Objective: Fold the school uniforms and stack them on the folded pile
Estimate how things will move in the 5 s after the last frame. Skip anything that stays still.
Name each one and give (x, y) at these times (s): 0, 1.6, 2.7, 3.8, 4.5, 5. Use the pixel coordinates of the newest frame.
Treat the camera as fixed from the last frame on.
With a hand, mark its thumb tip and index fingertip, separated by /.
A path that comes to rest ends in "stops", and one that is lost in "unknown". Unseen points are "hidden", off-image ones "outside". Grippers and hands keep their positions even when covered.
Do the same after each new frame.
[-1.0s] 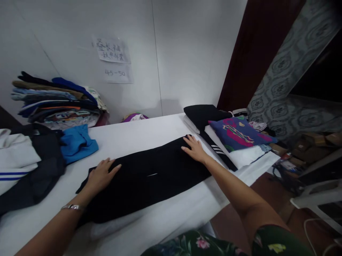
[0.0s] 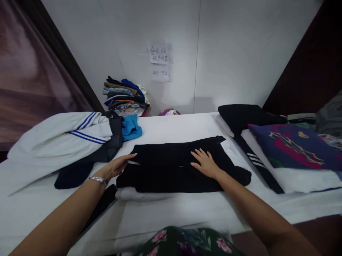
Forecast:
black and white uniform top: (179, 169) (221, 166) (214, 167) (208, 167) (210, 164) (212, 163)
right hand: (192, 163)/(191, 152) (261, 196)/(248, 190) (214, 160)/(215, 143) (214, 144)/(217, 137) (226, 154)/(230, 146) (243, 163)/(242, 156)

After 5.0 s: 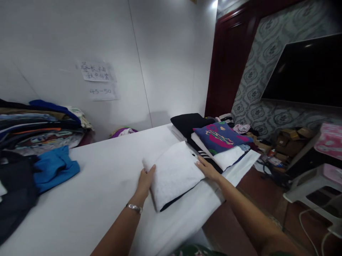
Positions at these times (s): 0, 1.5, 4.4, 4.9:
black and white uniform top: (174, 173) (153, 193) hidden (185, 118)
left hand: (153, 165)/(149, 166) (140, 184)/(142, 185) unknown
right hand: (196, 162)/(196, 156) (187, 183)/(173, 186) unknown

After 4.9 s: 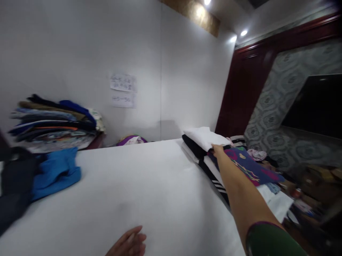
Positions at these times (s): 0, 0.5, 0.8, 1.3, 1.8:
black and white uniform top: (205, 138) (190, 146) stops
right hand: (213, 140)/(214, 140) (191, 165)/(191, 160) (158, 226)/(155, 214) (155, 240)/(151, 228) (151, 244)/(147, 232)

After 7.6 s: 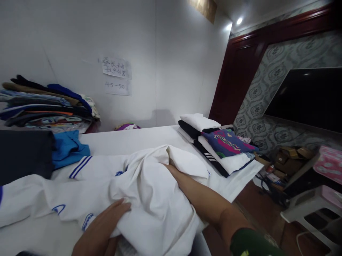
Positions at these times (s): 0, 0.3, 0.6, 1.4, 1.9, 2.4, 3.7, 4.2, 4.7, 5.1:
white jacket with denim panel and blue stripes: (144, 196) (145, 198) (148, 198) (145, 175) (144, 175) (149, 184) (154, 131) (153, 158) (153, 171) (150, 179)
left hand: (114, 228)/(128, 206) (95, 222)/(104, 201) (93, 200)/(103, 188) (88, 154)/(94, 146) (105, 171)/(108, 170) (117, 189)/(120, 194) (12, 92)/(20, 70) unknown
right hand: (158, 163)/(156, 160) (167, 171)/(162, 171) (185, 208)/(179, 186) (177, 185)/(172, 181) (188, 159)/(186, 164) (182, 201)/(181, 183) (223, 116)/(222, 103) unknown

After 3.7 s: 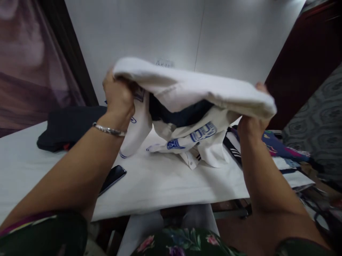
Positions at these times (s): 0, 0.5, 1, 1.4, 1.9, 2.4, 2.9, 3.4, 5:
white jacket with denim panel and blue stripes: (187, 110) (183, 134) (180, 147) (177, 152) (178, 153) (179, 152) (176, 152) (174, 158) (178, 154)

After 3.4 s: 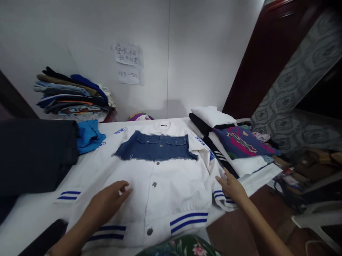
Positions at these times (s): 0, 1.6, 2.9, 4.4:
white jacket with denim panel and blue stripes: (155, 178) (159, 175) (151, 172) (141, 184)
left hand: (130, 190)/(128, 187) (168, 144)/(168, 150) unknown
right hand: (218, 176)/(221, 169) (208, 184)/(203, 180) (166, 196)/(159, 186) (178, 191)/(171, 183)

